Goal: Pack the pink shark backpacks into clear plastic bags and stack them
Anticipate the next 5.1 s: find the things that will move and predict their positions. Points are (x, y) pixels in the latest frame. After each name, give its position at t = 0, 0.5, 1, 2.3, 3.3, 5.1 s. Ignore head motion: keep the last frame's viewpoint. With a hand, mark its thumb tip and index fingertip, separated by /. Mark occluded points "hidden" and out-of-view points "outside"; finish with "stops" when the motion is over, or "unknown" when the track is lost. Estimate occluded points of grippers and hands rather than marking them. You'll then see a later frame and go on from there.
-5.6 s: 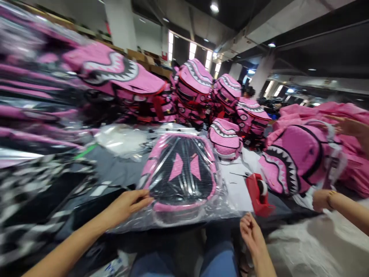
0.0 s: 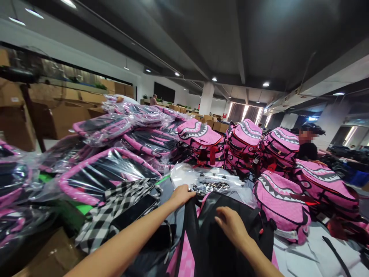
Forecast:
pink shark backpack with black back panel: (222, 239) (219, 240) (228, 244) (224, 249) outside (222, 248)
left hand: (195, 193)/(192, 195) (196, 189)/(196, 190) (232, 206)/(226, 202) unknown
right hand: (216, 217)/(212, 213) (204, 205)/(204, 204) (261, 248)/(258, 248) (247, 207)/(251, 209) (241, 223)/(240, 218) (219, 261)/(216, 251)

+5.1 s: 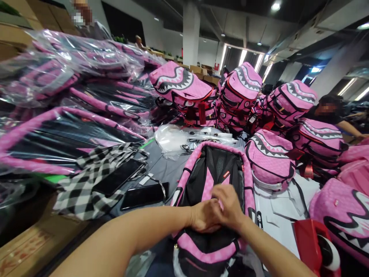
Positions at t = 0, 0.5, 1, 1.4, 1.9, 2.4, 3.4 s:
pink shark backpack with black back panel: (214, 196) (218, 189) (211, 187) (208, 175) (206, 174) (210, 175) (210, 188)
clear plastic bag: hidden hidden hidden (196, 141) (194, 140) (199, 142) (199, 159)
right hand: (212, 208)/(209, 200) (195, 240)/(199, 234) (217, 170)/(216, 164) (216, 134)/(213, 133) (218, 127)/(218, 129) (216, 137)/(214, 137) (217, 187)/(209, 181)

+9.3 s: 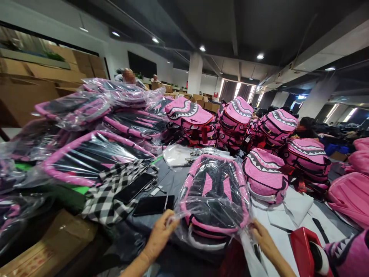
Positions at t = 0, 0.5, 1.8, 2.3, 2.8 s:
clear plastic bag: (213, 202) (211, 209) (208, 205) (207, 213) (207, 210)
white paper sleeve with hang tags: (251, 254) (240, 255) hidden hidden outside
left hand: (176, 221)/(170, 224) (206, 251)/(216, 238) (207, 221)/(203, 218) outside outside
right hand: (251, 229)/(248, 227) (231, 273)/(229, 261) unknown

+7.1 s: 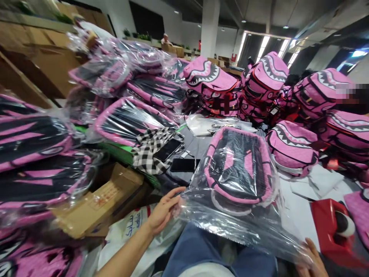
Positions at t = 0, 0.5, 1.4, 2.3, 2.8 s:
clear plastic bag: (238, 189) (238, 179) (237, 175) (238, 172) (237, 172)
left hand: (181, 196)/(185, 187) (186, 184)/(185, 196) (234, 193)/(229, 196) (236, 189)/(228, 196) (236, 189)/(228, 195)
right hand: (304, 252)/(302, 238) (316, 230)/(309, 239) (317, 229)/(298, 235) (339, 232)/(341, 238) (355, 246)/(355, 254)

